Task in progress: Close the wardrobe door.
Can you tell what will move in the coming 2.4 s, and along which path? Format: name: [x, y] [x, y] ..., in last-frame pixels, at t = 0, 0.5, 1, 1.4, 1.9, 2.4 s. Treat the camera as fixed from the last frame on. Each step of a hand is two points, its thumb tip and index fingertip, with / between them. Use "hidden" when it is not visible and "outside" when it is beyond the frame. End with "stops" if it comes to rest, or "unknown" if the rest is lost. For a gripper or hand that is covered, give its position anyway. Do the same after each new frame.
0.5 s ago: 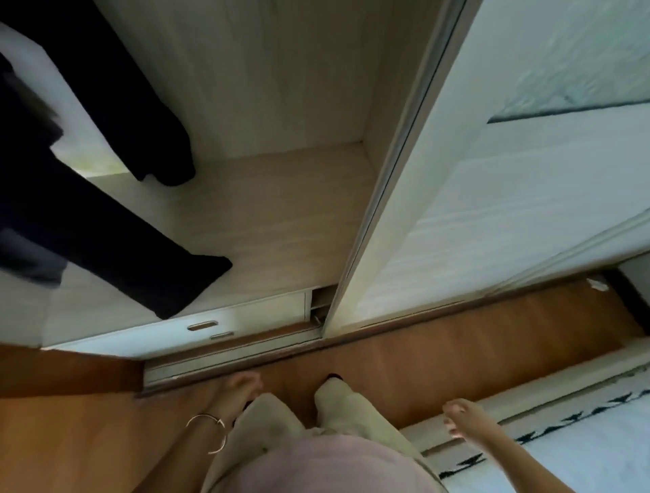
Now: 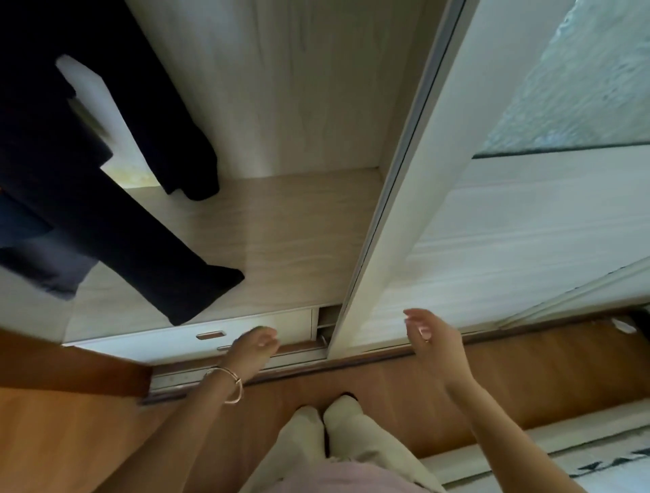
white sliding wardrobe door with floral glass panel: [518, 178] [566, 112] [451, 76] [259, 51] outside outside
left hand: [280, 344]/[284, 337] [423, 214]/[411, 186] [356, 216]/[315, 185] [146, 243]/[100, 211] outside outside
right hand: [409, 324]/[404, 312] [462, 157]/[487, 98] [359, 153]/[349, 107] [100, 182]/[55, 124] outside outside

